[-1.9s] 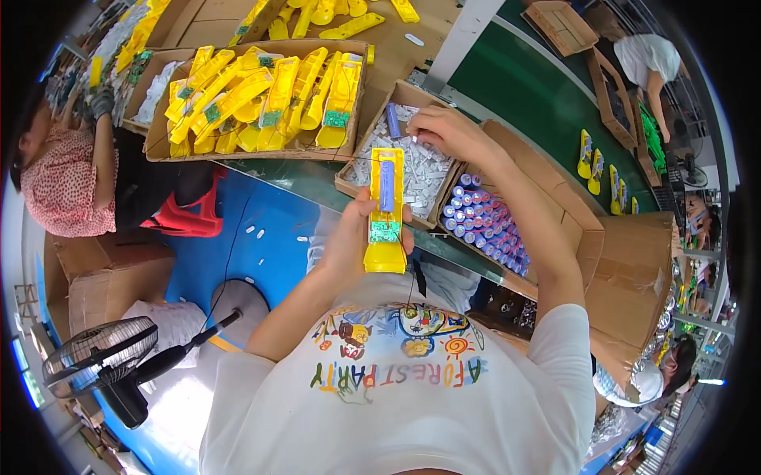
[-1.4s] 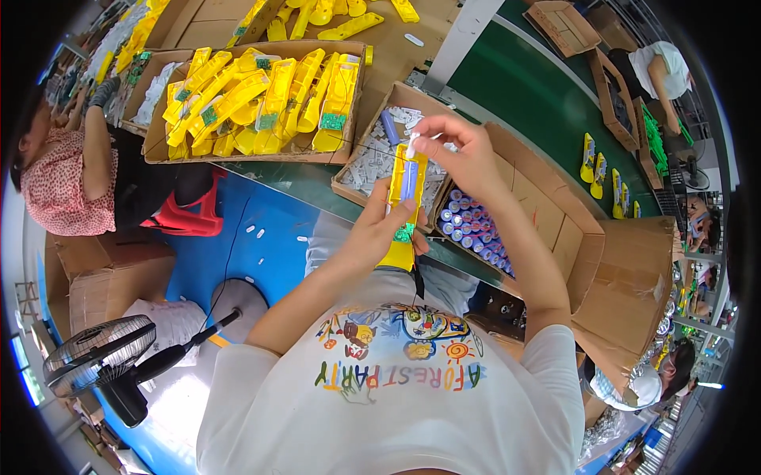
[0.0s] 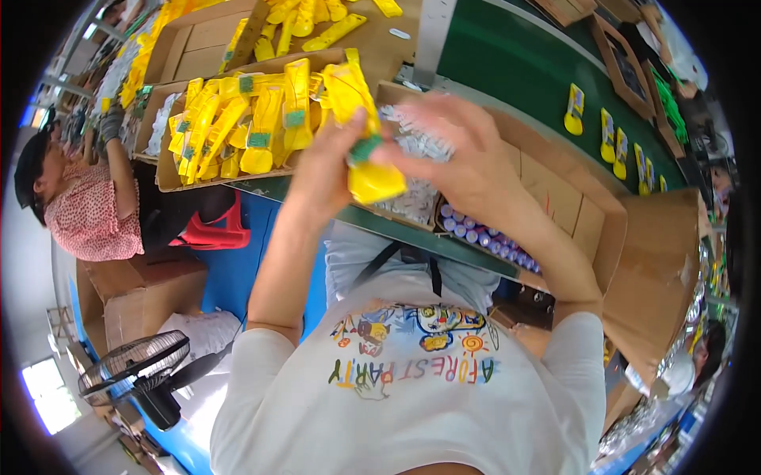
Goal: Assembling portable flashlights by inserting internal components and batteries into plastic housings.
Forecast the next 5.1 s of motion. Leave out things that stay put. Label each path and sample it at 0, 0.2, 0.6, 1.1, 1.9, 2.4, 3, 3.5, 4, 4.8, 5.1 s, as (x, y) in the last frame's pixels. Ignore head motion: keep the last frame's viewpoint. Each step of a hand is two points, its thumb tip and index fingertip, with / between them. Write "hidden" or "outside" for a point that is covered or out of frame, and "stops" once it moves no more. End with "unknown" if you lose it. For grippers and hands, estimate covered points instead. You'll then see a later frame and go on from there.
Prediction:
yellow flashlight housing: (360, 128) (363, 152) (372, 178) (384, 191) (353, 195) (363, 208) (388, 206) (385, 208) (429, 207) (572, 109) (572, 109)
yellow flashlight housing: hidden hidden hidden hidden hidden hidden hidden hidden hidden (375, 137) (409, 179)
purple battery: (384, 126) (384, 126) (384, 126) (381, 163) (346, 172) (360, 187) (388, 187) (383, 188) (437, 194) (572, 103) (572, 103)
small white plastic clip: hidden hidden hidden hidden hidden (396, 133) (389, 124) (389, 157) hidden hidden hidden
left hand: (349, 115)/(362, 103) (374, 164)/(379, 128) (376, 191)/(375, 154) (389, 203)/(390, 167) (343, 200)/(358, 169) (351, 209)/(370, 184) (393, 202)/(393, 184) (388, 201)/(391, 185) (415, 210)/(419, 180) (403, 158)/(393, 120) (418, 204)/(408, 151)
right hand: (436, 153)/(415, 127) (440, 173)/(422, 165) (390, 196)/(401, 194) (405, 164)/(391, 141) (400, 121)/(405, 114) (406, 137)/(405, 127) (391, 143)/(385, 125) (400, 149)/(416, 143) (448, 140)/(445, 129) (444, 185)/(427, 161) (423, 200)/(430, 196)

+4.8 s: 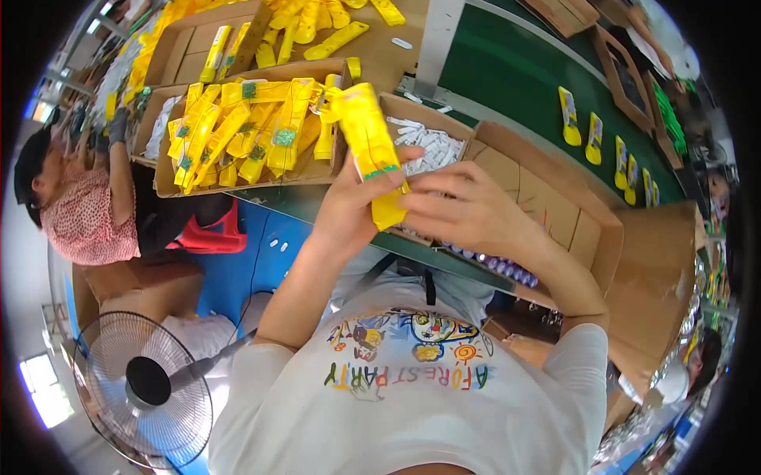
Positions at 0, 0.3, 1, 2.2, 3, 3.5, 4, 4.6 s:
yellow flashlight housing: (373, 154) (408, 201) (422, 230) (414, 264) (339, 222) (392, 221) (518, 138) (584, 135)
purple battery: hidden hidden (471, 211) (419, 271) (338, 205) (396, 205) (533, 122) (585, 130)
left hand: (401, 178)/(391, 137) (415, 224)/(405, 169) (422, 242)/(433, 212) (420, 290)/(407, 227) (345, 222)/(360, 201) (405, 222)/(400, 193) (370, 207)/(379, 165) (323, 111)/(301, 97)
right hand: (441, 204)/(424, 180) (420, 219)/(426, 215) (472, 225)/(471, 201) (403, 232)/(410, 241) (420, 169)/(412, 163) (419, 180)/(408, 164) (545, 94)/(538, 86) (486, 108)/(476, 99)

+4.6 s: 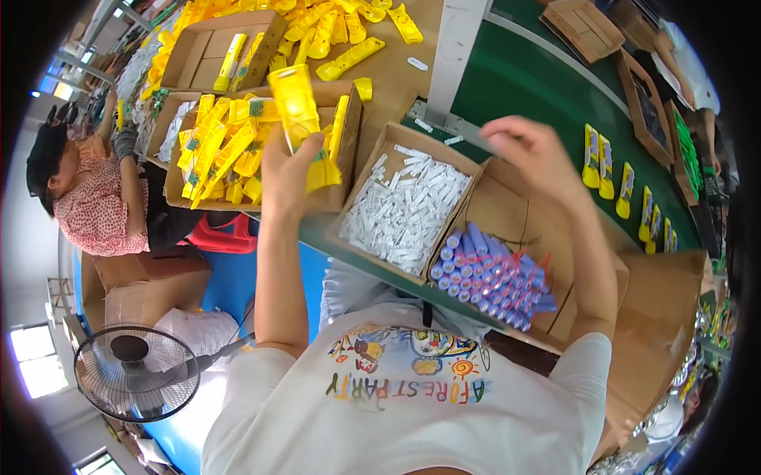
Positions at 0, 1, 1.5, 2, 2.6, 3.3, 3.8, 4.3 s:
yellow flashlight housing: (303, 126) (400, 221) (430, 274) (419, 249) (419, 248) (414, 251) (393, 252) (324, 257)
purple battery: hidden hidden hidden hidden (479, 238) (475, 232) (413, 321) hidden
left hand: (326, 136)/(306, 117) (399, 254)/(397, 208) (413, 291)/(422, 255) (406, 249)/(417, 224) (421, 271)/(423, 229) (418, 273)/(419, 231) (399, 269)/(397, 226) (331, 265)/(327, 236)
right hand: (497, 139)/(488, 128) (406, 265)/(411, 240) (427, 218)/(425, 247) (422, 263)/(429, 257) (475, 223)/(479, 225) (479, 222)/(488, 223) (460, 269)/(443, 256) (412, 289)/(413, 270)

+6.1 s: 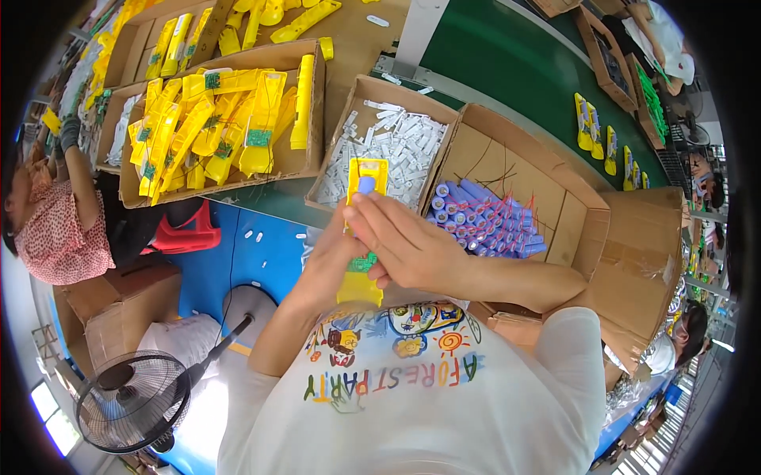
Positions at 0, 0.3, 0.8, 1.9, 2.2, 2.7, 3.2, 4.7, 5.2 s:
yellow flashlight housing: (364, 229) (358, 235) (334, 218) (579, 93) (582, 132) stops
yellow flashlight housing: hidden hidden hidden hidden hidden (422, 188) (398, 164) (424, 209) (392, 199)
purple battery: (365, 190) (358, 198) (323, 198) (586, 86) (578, 120) stops
purple battery: hidden hidden hidden hidden hidden hidden hidden (480, 188) (398, 189)
left hand: (364, 243)/(367, 199) (343, 229)/(363, 207) (328, 207)/(337, 187) (230, 84)/(239, 68) (204, 91)/(212, 73) (425, 204)/(417, 176) (409, 195)/(411, 146) (424, 228)/(430, 194) (404, 226)/(399, 181)
right hand: (370, 255)/(360, 211) (364, 261)/(355, 218) (406, 159)/(400, 152) (590, 79)/(587, 72) (565, 83)/(561, 73) (439, 88)/(414, 92) (448, 187)/(439, 169) (478, 193)/(471, 177) (401, 195)/(411, 170)

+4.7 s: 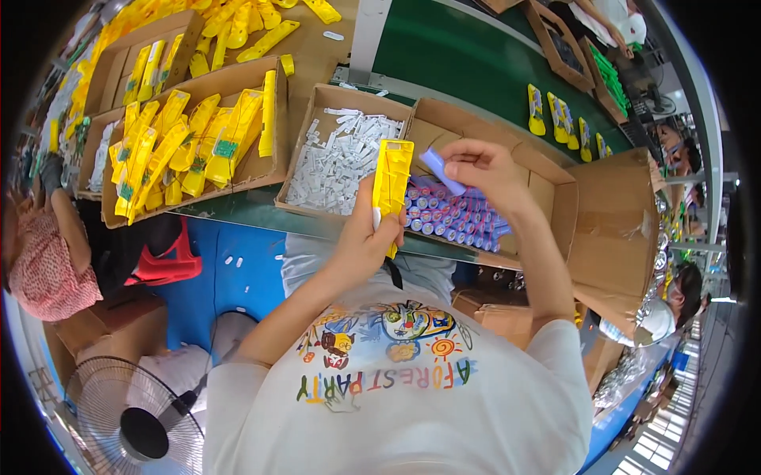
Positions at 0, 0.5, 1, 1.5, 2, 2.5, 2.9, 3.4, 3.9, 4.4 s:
yellow flashlight housing: (390, 196) (358, 190) (326, 212) (314, 214) (347, 211) (529, 114) (537, 104) stops
yellow flashlight housing: hidden hidden hidden hidden hidden hidden (320, 138) (365, 167) (376, 172) (377, 186)
purple battery: (442, 171) (358, 179) (320, 195) (306, 197) (343, 194) (531, 104) (534, 98) stops
purple battery: hidden hidden hidden hidden hidden hidden hidden hidden (445, 175) (392, 177)
left hand: (394, 216)/(395, 183) (373, 215)/(364, 174) (337, 215)/(338, 200) (320, 208)/(323, 197) (356, 214)/(359, 193) (222, 152)/(212, 120) (321, 139)/(330, 127) (361, 182)/(365, 159) (376, 196)/(374, 172) (392, 212)/(377, 165)
right hand: (441, 175)/(433, 163) (367, 184)/(374, 162) (338, 183)/(340, 172) (352, 147)/(345, 139) (358, 149)/(356, 139) (537, 84)/(535, 75) (369, 174)/(355, 161) (377, 179)/(387, 170) (445, 182)/(448, 170) (386, 183)/(402, 176)

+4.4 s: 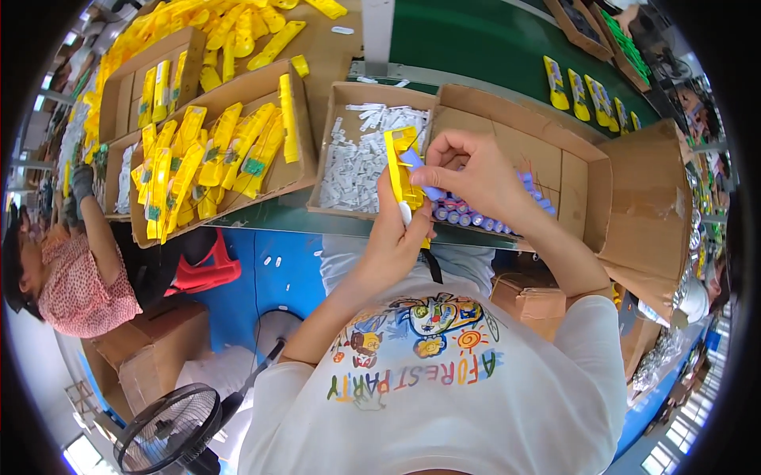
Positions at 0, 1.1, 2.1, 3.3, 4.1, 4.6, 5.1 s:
yellow flashlight housing: (408, 184) (358, 202) (553, 59) (557, 83) stops
yellow flashlight housing: hidden hidden hidden (339, 158) (412, 179) (420, 196) (398, 186)
purple battery: (422, 175) (350, 181) (558, 48) (557, 77) stops
purple battery: hidden hidden hidden (496, 164) (496, 164) (488, 149) (397, 173)
left hand: (425, 208)/(405, 161) (366, 192)/(364, 181) (190, 180)/(185, 163) (362, 175)/(351, 130) (417, 187)/(417, 162) (423, 202)/(422, 172) (405, 208)/(398, 169)
right hand: (416, 181)/(432, 171) (370, 134)/(365, 127) (563, 35)/(559, 30) (401, 187)/(401, 178) (431, 189)/(434, 195) (497, 167)/(489, 153) (395, 170)/(406, 156)

